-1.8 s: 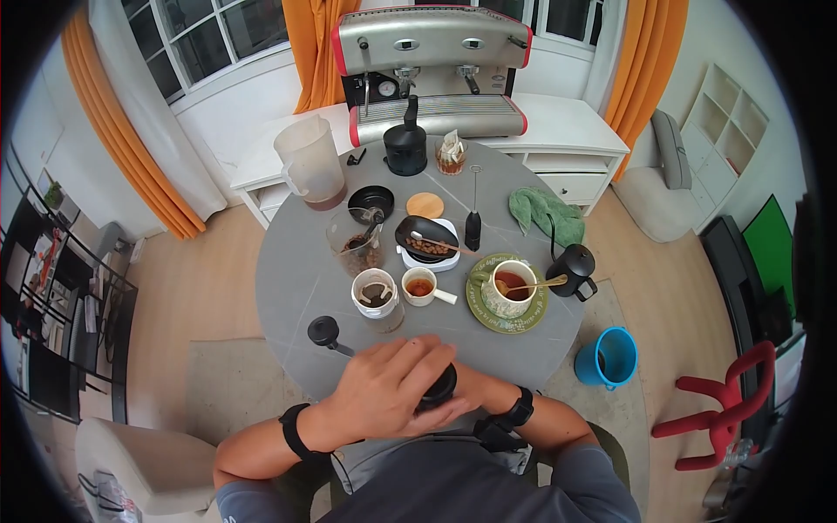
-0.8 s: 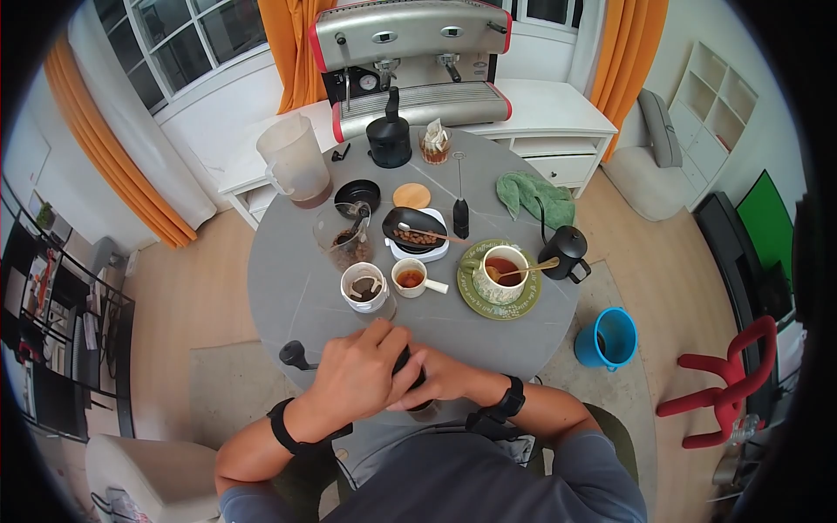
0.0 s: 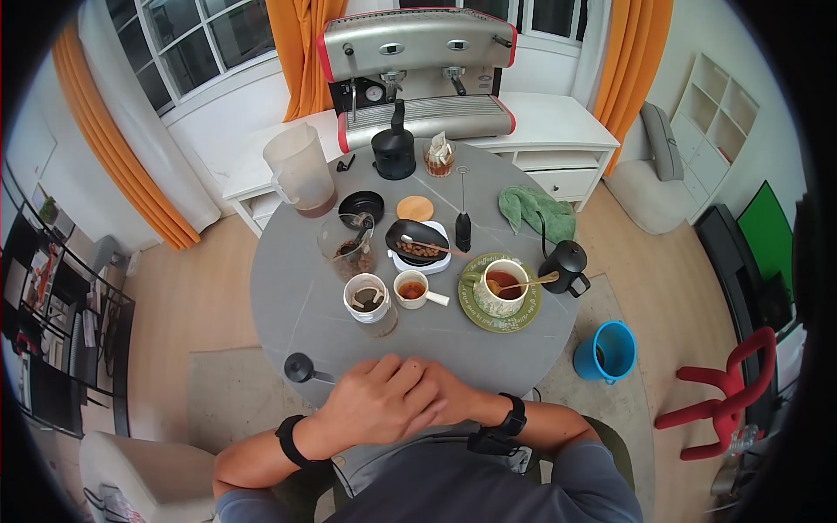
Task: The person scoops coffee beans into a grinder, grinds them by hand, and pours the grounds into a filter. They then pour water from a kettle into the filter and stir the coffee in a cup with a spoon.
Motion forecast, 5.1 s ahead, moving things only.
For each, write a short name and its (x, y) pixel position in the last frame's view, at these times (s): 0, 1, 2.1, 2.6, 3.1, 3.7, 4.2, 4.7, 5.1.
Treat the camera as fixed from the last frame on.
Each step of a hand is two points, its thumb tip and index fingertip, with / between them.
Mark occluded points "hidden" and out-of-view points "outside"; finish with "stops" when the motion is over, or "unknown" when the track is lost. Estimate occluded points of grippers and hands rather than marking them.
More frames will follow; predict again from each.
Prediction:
black hand-crank coffee grinder: hidden (444, 328) (436, 338) (436, 343) (431, 345) (477, 331) (475, 335) (480, 333) (480, 330)
small clear grinder catch jar: hidden hidden hidden hidden hidden (360, 376) (317, 330) (343, 291) (344, 293)
left hand: (438, 408)/(431, 383) (458, 365)/(425, 312) (448, 386)/(437, 323) (443, 393)/(428, 318) (444, 401)/(429, 322) (384, 390)/(374, 350) (345, 340)/(322, 306) (358, 318)/(344, 271) (356, 322)/(344, 274)
right hand: (404, 430)/(391, 409) (409, 362)/(417, 328) (408, 374)/(409, 348) (409, 377)/(407, 349) (408, 384)/(403, 354) (443, 369)/(445, 333) stops

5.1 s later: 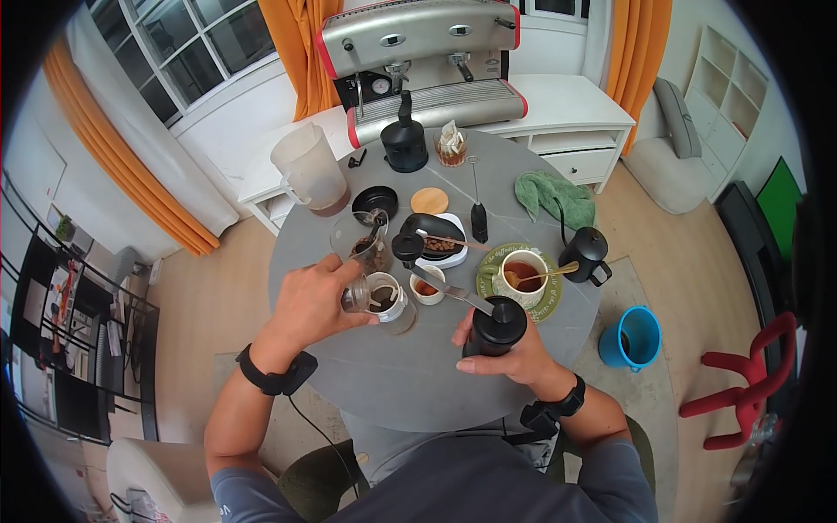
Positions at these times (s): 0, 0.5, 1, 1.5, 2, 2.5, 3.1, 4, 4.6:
small clear grinder catch jar: (357, 294) (359, 295) (358, 295) (314, 290) (336, 349) (341, 301) (373, 292) (372, 291) (366, 286)
left hand: (371, 323)/(356, 275) (370, 324)/(359, 273) (373, 323)/(356, 275) (346, 306)/(320, 272) (359, 358)/(336, 331) (364, 324)/(346, 278) (369, 327)/(372, 280) (366, 323)/(379, 277) (371, 320)/(373, 265)
right hand: (462, 372)/(466, 332) (459, 367)/(462, 329) (460, 367)/(464, 328) (460, 357)/(465, 327) stops

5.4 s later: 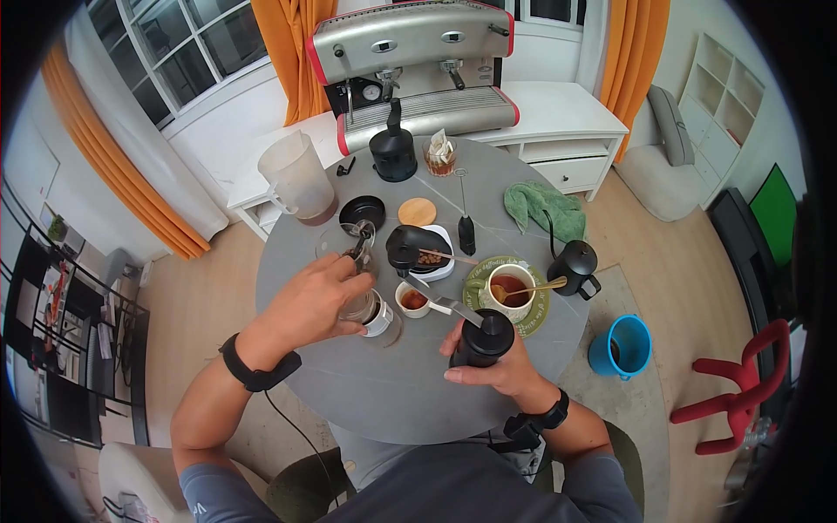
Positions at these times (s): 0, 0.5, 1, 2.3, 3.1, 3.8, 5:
small clear grinder catch jar: (357, 303) (366, 305) (355, 301) (331, 294) (355, 377) (324, 311) (361, 312)
left hand: (359, 333)/(370, 286) (357, 335)/(389, 296) (358, 330)/(371, 279) (336, 326)/(329, 274) (363, 406)/(369, 356) (347, 338)/(330, 284) (361, 334)/(364, 290)

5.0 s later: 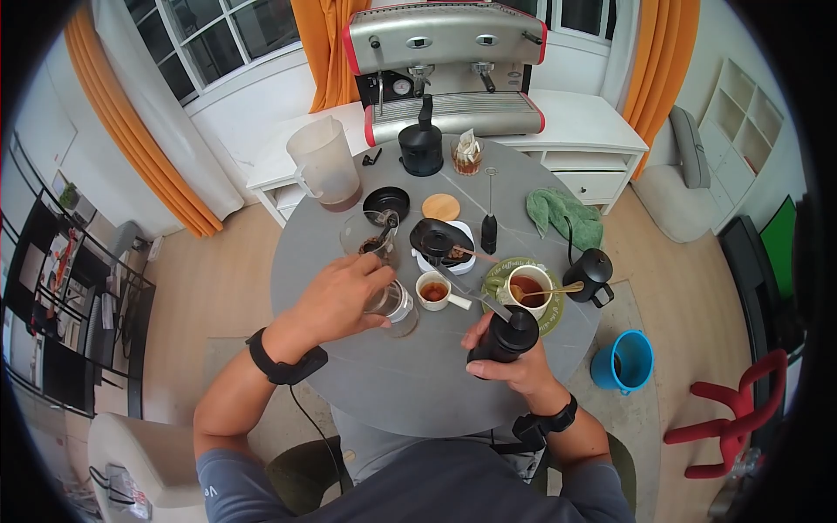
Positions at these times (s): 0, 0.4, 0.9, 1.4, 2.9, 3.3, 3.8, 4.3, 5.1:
small clear grinder catch jar: (385, 298) (385, 297) (385, 296) (347, 274) (424, 365) (446, 370) (427, 355) (444, 369) (443, 373)
left hand: (383, 320)/(390, 277) (383, 321)/(393, 279) (384, 322)/(394, 277) (364, 310)/(357, 256) (436, 395)/(444, 347) (459, 401)/(462, 349) (442, 377)/(436, 332) (451, 391)/(456, 347) (446, 389)/(457, 351)

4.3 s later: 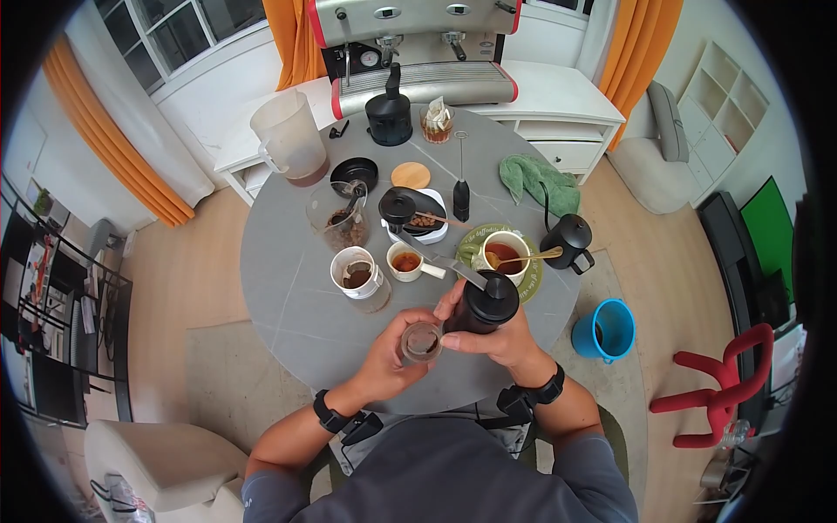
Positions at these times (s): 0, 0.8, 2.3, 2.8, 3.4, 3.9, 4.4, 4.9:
small clear grinder catch jar: (420, 343) (419, 347) (329, 343) (329, 342) (322, 343) (317, 336) (324, 334) (333, 336)
left hand: (429, 365)/(432, 318) (424, 363)/(432, 322) (326, 361)/(335, 325) (327, 356)/(331, 320) (329, 360)/(321, 319) (328, 344)/(322, 317) (336, 348)/(320, 314) (342, 352)/(335, 315)

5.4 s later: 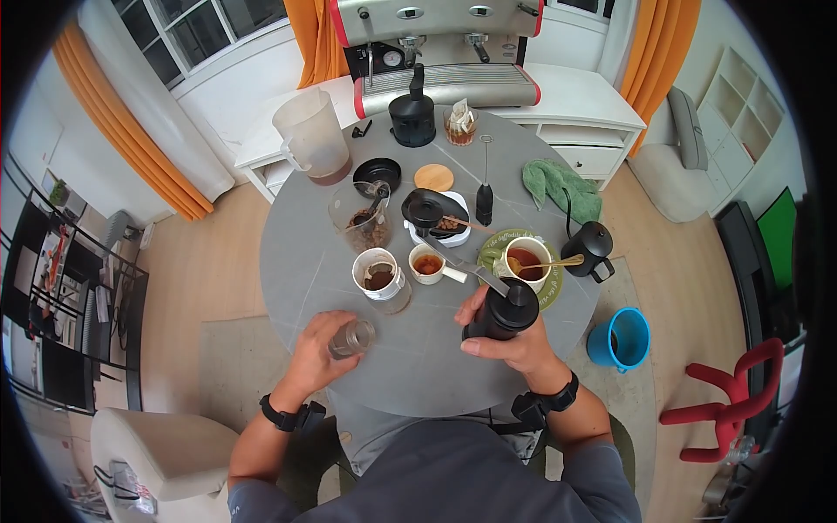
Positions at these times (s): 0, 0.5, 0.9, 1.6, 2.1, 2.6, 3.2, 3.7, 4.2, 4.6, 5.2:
small clear grinder catch jar: (351, 339) (347, 339) (343, 343) (372, 274) (378, 275) (360, 267) (355, 270) (369, 268) (367, 267) (341, 255) (327, 307)
left hand: (358, 356)/(354, 317) (359, 356)/(344, 322) (362, 357)/(342, 322) (350, 286)/(376, 252) (374, 281)/(392, 259) (347, 278)/(373, 244) (352, 290)/(366, 247) (372, 300)/(390, 246) (371, 295)/(388, 241) (351, 288)/(340, 228) (341, 342)/(329, 276)

